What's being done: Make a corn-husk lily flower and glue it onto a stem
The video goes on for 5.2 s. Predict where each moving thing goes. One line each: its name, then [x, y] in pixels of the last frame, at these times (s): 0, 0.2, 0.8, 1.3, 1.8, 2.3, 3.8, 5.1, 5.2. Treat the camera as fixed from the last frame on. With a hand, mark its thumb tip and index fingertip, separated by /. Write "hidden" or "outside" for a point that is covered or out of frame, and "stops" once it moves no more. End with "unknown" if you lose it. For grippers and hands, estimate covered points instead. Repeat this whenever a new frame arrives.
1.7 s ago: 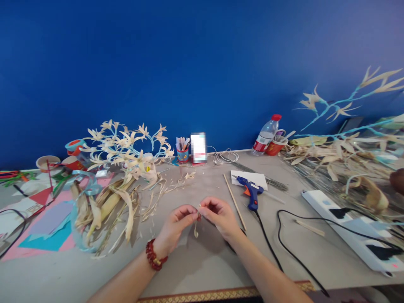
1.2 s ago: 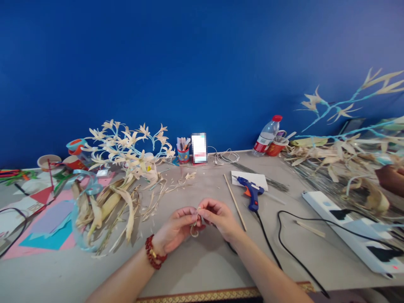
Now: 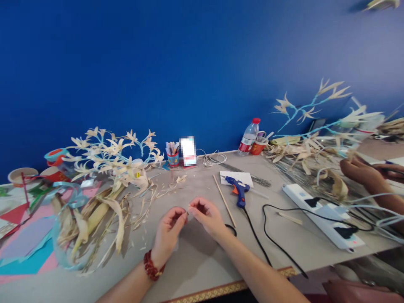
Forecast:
blue hot glue gun: [240, 188] [240, 188] [242, 187] [266, 171] [216, 179] [214, 199] [202, 210] stops
thin stem with curled husk strip: [187, 213] [186, 212] [183, 211] [180, 211] [173, 206] stops
left hand: [186, 214]/[187, 218] [184, 213]/[186, 217] [182, 212]/[182, 214] [181, 210]/[181, 214] [175, 205]/[175, 209] stops
right hand: [189, 208]/[191, 210] [187, 209]/[186, 206] [240, 196]/[248, 200] [263, 184]/[264, 181] [212, 192]/[214, 186] [203, 207]/[202, 208] [198, 215]/[204, 218] [197, 217]/[199, 217] [196, 217]/[200, 216]

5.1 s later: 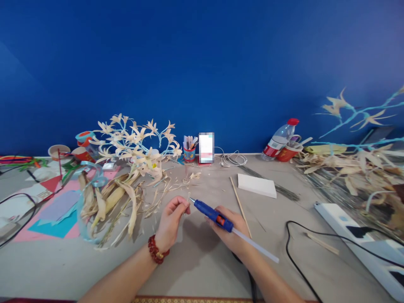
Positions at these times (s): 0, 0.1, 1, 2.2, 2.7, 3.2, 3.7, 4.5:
blue hot glue gun: [215, 216] [215, 216] [232, 214] [259, 201] stops
thin stem with curled husk strip: [188, 203] [188, 203] [186, 200] [184, 198] [185, 198] [191, 205] [194, 211] [198, 211]
small corn-husk petal: hidden hidden hidden hidden [202, 182] [197, 210] [201, 215] [202, 205]
left hand: [188, 202]/[187, 208] [188, 202]/[187, 208] [187, 202]/[186, 207] [184, 201]/[183, 206] [184, 201]/[185, 203] [190, 206]/[190, 208] [194, 209]/[193, 212] [198, 214]/[197, 219]
right hand: [210, 219]/[213, 220] [210, 219]/[213, 220] [220, 215]/[221, 214] [203, 172]/[198, 170] [207, 185]/[202, 183] [204, 208]/[203, 199] [205, 216]/[203, 214] [206, 205]/[209, 206]

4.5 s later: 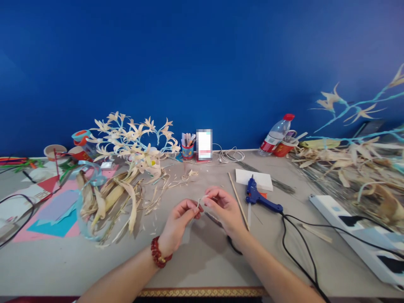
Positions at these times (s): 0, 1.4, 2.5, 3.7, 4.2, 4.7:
right hand: [205, 200]/[208, 201] [202, 208]/[201, 208] [203, 207]/[204, 209] [205, 202]/[206, 204] stops

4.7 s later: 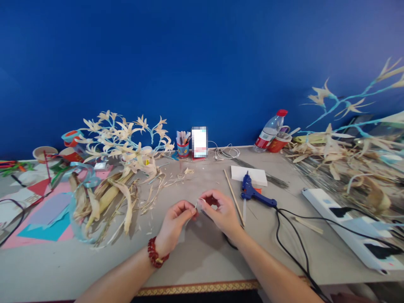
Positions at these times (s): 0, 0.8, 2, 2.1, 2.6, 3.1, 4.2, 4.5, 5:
thin stem with curled husk strip: [195, 208] [196, 208] [196, 208] [196, 209] [193, 219] [197, 208] [183, 198] [179, 195] [184, 199]
small corn-husk petal: [199, 203] [200, 201] [200, 199] [199, 199] [194, 201] [198, 195] [180, 184] [176, 180] [182, 183]
left hand: [196, 209]/[195, 214] [196, 210]/[195, 215] [196, 210]/[196, 214] [196, 209]/[196, 212] [196, 213]/[196, 217] [195, 208]/[196, 209] [182, 198]/[185, 200] [178, 194]/[180, 196] [184, 197]/[186, 199]
right hand: [200, 200]/[200, 201] [200, 201]/[199, 196] [205, 197]/[202, 194] [205, 197]/[203, 194] [197, 211]/[197, 211] [197, 208]/[201, 210] [195, 170]/[194, 170] [192, 169]/[191, 170] [213, 188]/[207, 184]

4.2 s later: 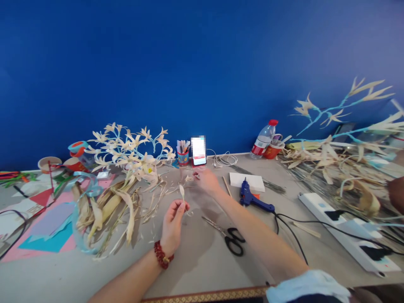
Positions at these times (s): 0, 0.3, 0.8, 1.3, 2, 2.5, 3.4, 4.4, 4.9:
blue hot glue gun: [248, 197] [248, 197] [248, 197] [250, 198] [257, 196] [214, 215] [215, 216] [215, 219] [214, 215]
thin stem with curled husk strip: [184, 205] [181, 201] [186, 206] [191, 208] stops
small corn-husk petal: [182, 191] [178, 187] [184, 189] [190, 194] stops
right hand: [195, 177]/[194, 177] [192, 176]/[191, 177] [213, 194]/[207, 190] [258, 206]/[254, 194] [248, 206]/[242, 200] [212, 223]/[210, 224] [212, 224]/[216, 228] [212, 226]/[215, 230] [213, 222]/[215, 223]

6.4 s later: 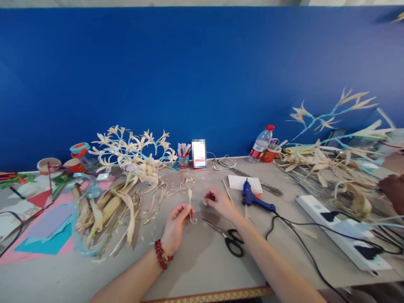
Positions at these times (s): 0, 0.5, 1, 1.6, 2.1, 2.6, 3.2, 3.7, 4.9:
thin stem with curled husk strip: [190, 210] [194, 213] stops
small corn-husk petal: [189, 194] [195, 196] [196, 198] [197, 198] [197, 199] [197, 198] [195, 197] [198, 200] [198, 200]
left hand: [191, 207]/[191, 211] [194, 210]/[195, 214] [196, 211]/[197, 215] stops
right hand: [204, 200]/[205, 201] [203, 200]/[205, 198] [201, 203]/[202, 202] [200, 202]/[201, 203] [200, 203]/[201, 204] [200, 203]/[201, 204] [201, 203]/[203, 201] [201, 208]/[201, 207] [202, 209]/[201, 207]

